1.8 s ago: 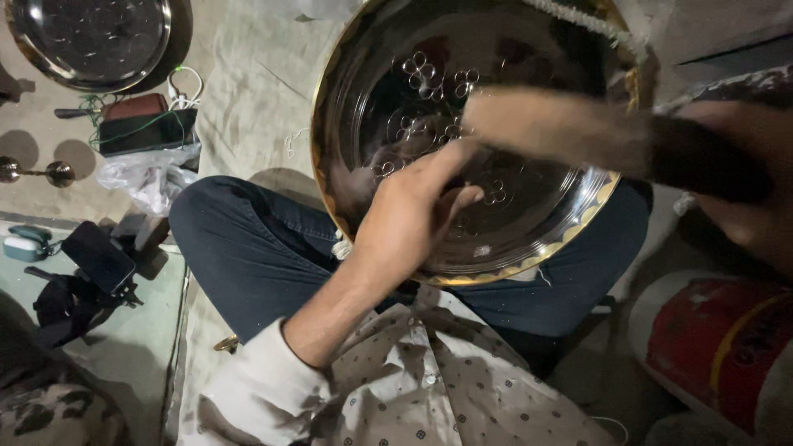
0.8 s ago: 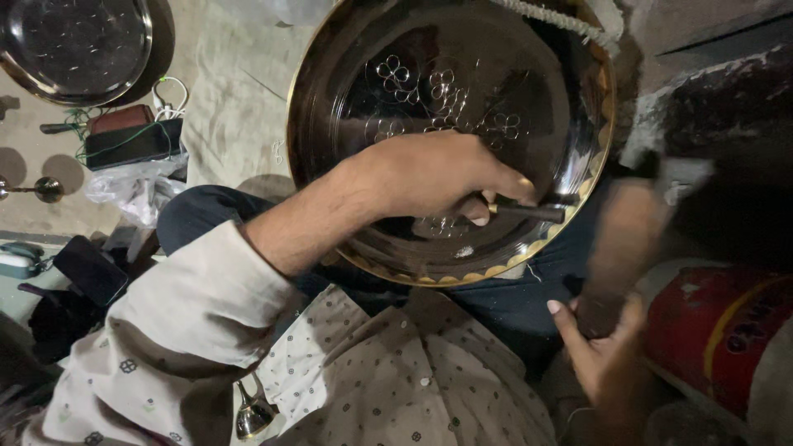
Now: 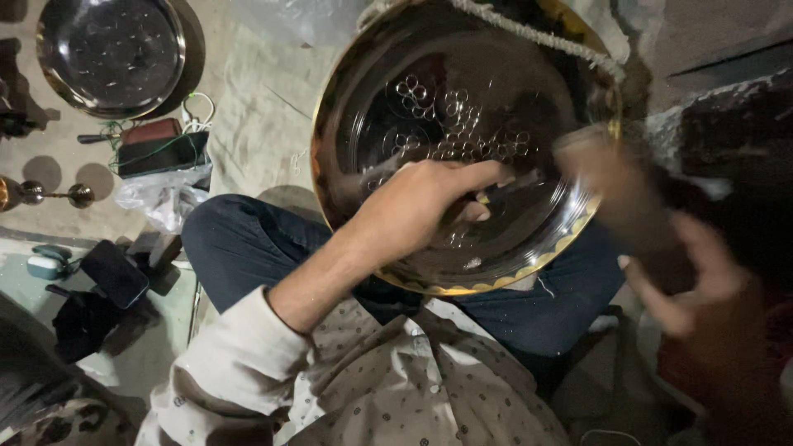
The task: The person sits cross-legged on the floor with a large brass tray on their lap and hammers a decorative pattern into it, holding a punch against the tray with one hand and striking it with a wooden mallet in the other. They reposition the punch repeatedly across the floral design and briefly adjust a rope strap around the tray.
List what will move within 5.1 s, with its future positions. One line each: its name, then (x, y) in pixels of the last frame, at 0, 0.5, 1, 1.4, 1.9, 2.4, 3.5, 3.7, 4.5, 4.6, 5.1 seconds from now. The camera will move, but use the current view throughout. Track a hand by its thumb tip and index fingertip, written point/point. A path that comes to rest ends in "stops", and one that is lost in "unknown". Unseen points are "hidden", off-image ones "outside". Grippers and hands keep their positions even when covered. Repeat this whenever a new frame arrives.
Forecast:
wooden mallet stick: (626, 208) (583, 175) (594, 117) (668, 147) (635, 267) (610, 293) (578, 213) (563, 184) (638, 121) (613, 179) (687, 258)
metal punch: (502, 188) (439, 187) (437, 191) (491, 181) (526, 229) (532, 233) (436, 186) (432, 187) (468, 179) (471, 184) (525, 220)
left hand: (490, 211)/(511, 171) (467, 201)/(442, 160) (467, 203)/(442, 166) (484, 209)/(505, 162) (500, 233)/(551, 214) (500, 230)/(546, 221) (461, 204)/(440, 166) (459, 203)/(436, 169) (479, 209)/(479, 161) (481, 212)/(488, 166) (494, 230)/(542, 204)
right hand: (632, 280)/(663, 238) (642, 242)/(659, 197) (643, 184)/(657, 153) (648, 231)/(670, 205) (598, 311)/(634, 288) (560, 343)/(611, 327) (617, 279)/(632, 214) (640, 234)/(627, 175) (669, 213)/(670, 171) (668, 227)/(672, 200) (607, 308)/(636, 283)

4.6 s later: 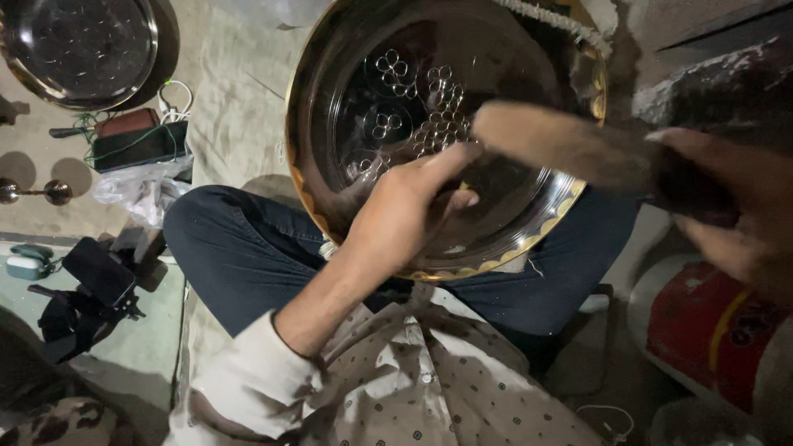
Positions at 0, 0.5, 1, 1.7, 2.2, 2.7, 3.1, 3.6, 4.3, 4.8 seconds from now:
large brass-rimmed engraved tray: (445, 125) (445, 125) (445, 125) (460, 122) stops
wooden mallet stick: (603, 159) (676, 235) (629, 244) (547, 209) (589, 274) (598, 174) (624, 227) (625, 235) (596, 189) (575, 158)
metal punch: (461, 167) (515, 202) (424, 167) (300, 118) (309, 82) (295, 139) (428, 172) (461, 164) (478, 185) (432, 185)
left hand: (472, 196)/(478, 149) (485, 214)/(532, 186) (441, 191)/(449, 146) (313, 116)/(296, 74) (332, 76)/(317, 18) (318, 113)/(309, 68) (425, 196)/(439, 160) (467, 209)/(465, 158) (462, 211)/(479, 170) (446, 201)/(437, 175)
right hand: (657, 206)/(661, 179) (598, 287)/(626, 262) (565, 290)/(599, 271) (504, 272)/(534, 237) (537, 314)/(561, 294) (533, 244)/(574, 206) (555, 288)/(584, 257) (573, 294)/(591, 277) (627, 244)/(654, 219) (660, 191)/(660, 154)

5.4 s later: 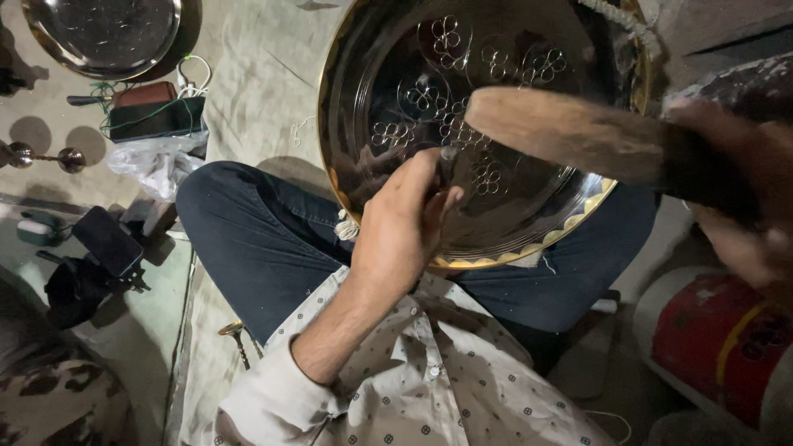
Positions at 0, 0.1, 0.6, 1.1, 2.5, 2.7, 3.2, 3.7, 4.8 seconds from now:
wooden mallet stick: (610, 146) (624, 124) (671, 152) (617, 265) (621, 145) (600, 100) (543, 61) (544, 114) (549, 88)
metal punch: (444, 168) (444, 168) (485, 178) (511, 171) (465, 156) (454, 158) (417, 171) (414, 184) (410, 177)
left hand: (458, 189)/(444, 157) (458, 190)/(442, 157) (458, 206)/(489, 172) (488, 203)/(511, 162) (467, 180)/(473, 144) (454, 183)/(455, 148) (445, 184)/(416, 155) (446, 190)/(410, 164) (446, 183)/(405, 157)
right hand: (679, 186)/(672, 150) (665, 180)/(658, 159) (660, 226)/(676, 199) (581, 318)/(600, 303) (659, 198)/(679, 139) (660, 159)/(654, 94) (626, 106)/(580, 30) (629, 114)/(563, 63) (630, 95)/(596, 63)

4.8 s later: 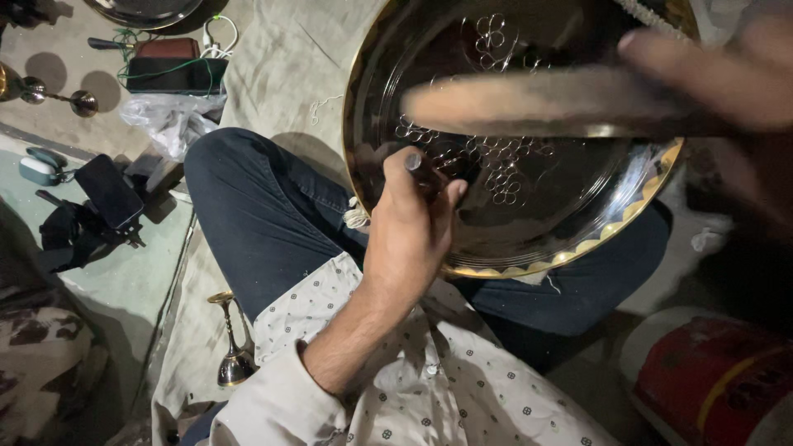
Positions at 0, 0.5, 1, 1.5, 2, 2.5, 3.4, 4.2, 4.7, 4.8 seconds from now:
wooden mallet stick: (576, 105) (569, 115) (671, 75) (642, 148) (736, 184) (652, 304) (612, 241) (612, 189) (737, 99) (613, 172)
metal punch: (423, 173) (431, 171) (466, 161) (486, 171) (498, 152) (526, 222) (500, 182) (482, 173) (480, 176) (469, 183)
left hand: (458, 186)/(421, 153) (461, 184)/(429, 152) (480, 190)/(476, 142) (488, 200)/(496, 153) (493, 198)/(494, 143) (495, 235)/(547, 209) (488, 216)/(504, 171) (467, 204)/(492, 166) (472, 204)/(484, 167) (467, 209)/(478, 174)
right hand: (657, 126)/(628, 88) (669, 132)/(635, 68) (689, 165)/(680, 119) (672, 202)/(681, 178) (645, 276)/(679, 247) (565, 328)/(621, 308) (589, 297)/(627, 249) (646, 255)/(672, 220) (660, 207)/(681, 164) (668, 212)/(679, 173)

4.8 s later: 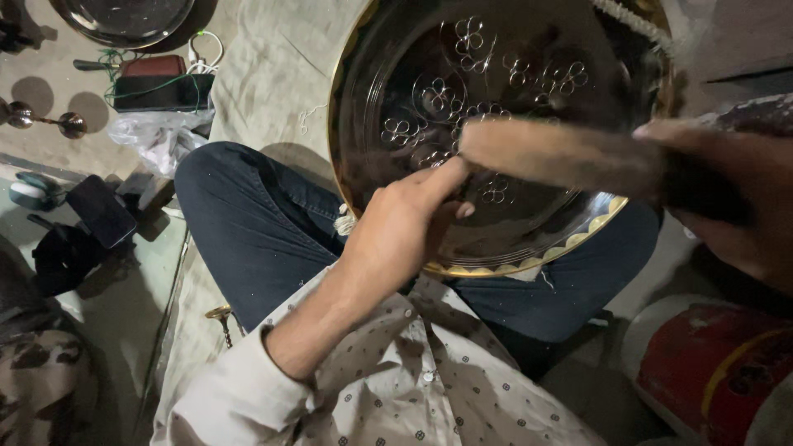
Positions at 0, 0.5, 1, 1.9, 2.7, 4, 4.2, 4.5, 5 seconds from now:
wooden mallet stick: (603, 165) (595, 78) (557, 143) (544, 113) (688, 147) (587, 338) (586, 328) (561, 316) (564, 307)
metal punch: (461, 183) (439, 175) (421, 186) (419, 187) (492, 183) (512, 260) (525, 237) (514, 237) (512, 244)
left hand: (461, 209)/(469, 174) (449, 206)/(431, 183) (447, 203)/(421, 176) (453, 201)/(417, 183) (472, 210)/(502, 177) (481, 255)/(524, 265) (482, 241)/(534, 236) (474, 244)/(523, 230) (474, 249)/(524, 243)
right hand: (659, 201)/(668, 162) (635, 166)/(612, 115) (641, 179)/(624, 134) (635, 161)/(627, 118) (676, 245)/(698, 223) (544, 357)/(549, 355) (540, 356)/(569, 340) (520, 356)/(565, 326) (531, 343)/(589, 327)

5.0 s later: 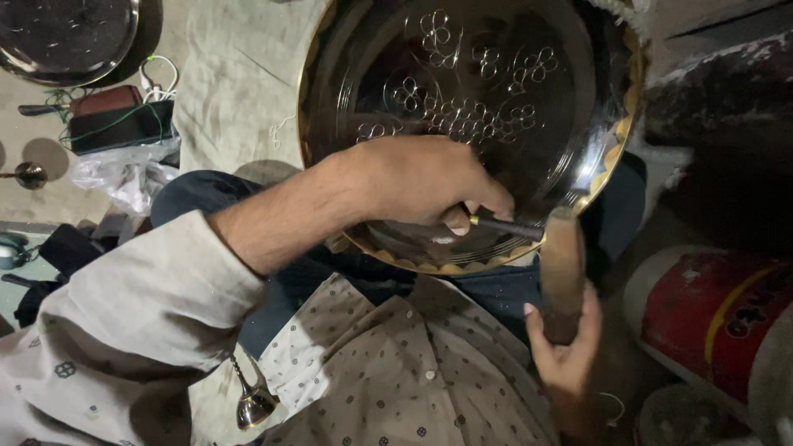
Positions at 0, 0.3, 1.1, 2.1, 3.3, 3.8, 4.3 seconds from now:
wooden mallet stick: (561, 276) (643, 264) (633, 89) (655, 196) (611, 311) (632, 245) (569, 136)
metal punch: (503, 225) (497, 206) (441, 165) (487, 177) (502, 237) (443, 142) (405, 144)
left hand: (466, 236)/(514, 223) (468, 219)/(509, 195) (424, 196)/(439, 159) (470, 211)/(494, 164) (466, 238)/(517, 232) (464, 184)/(449, 112) (438, 163)/(401, 127)
right hand: (534, 317)/(587, 292) (553, 306)/(586, 279) (633, 194)/(634, 142) (624, 269)/(664, 220) (551, 317)/(551, 314) (568, 298)/(620, 270) (610, 191)/(614, 134)

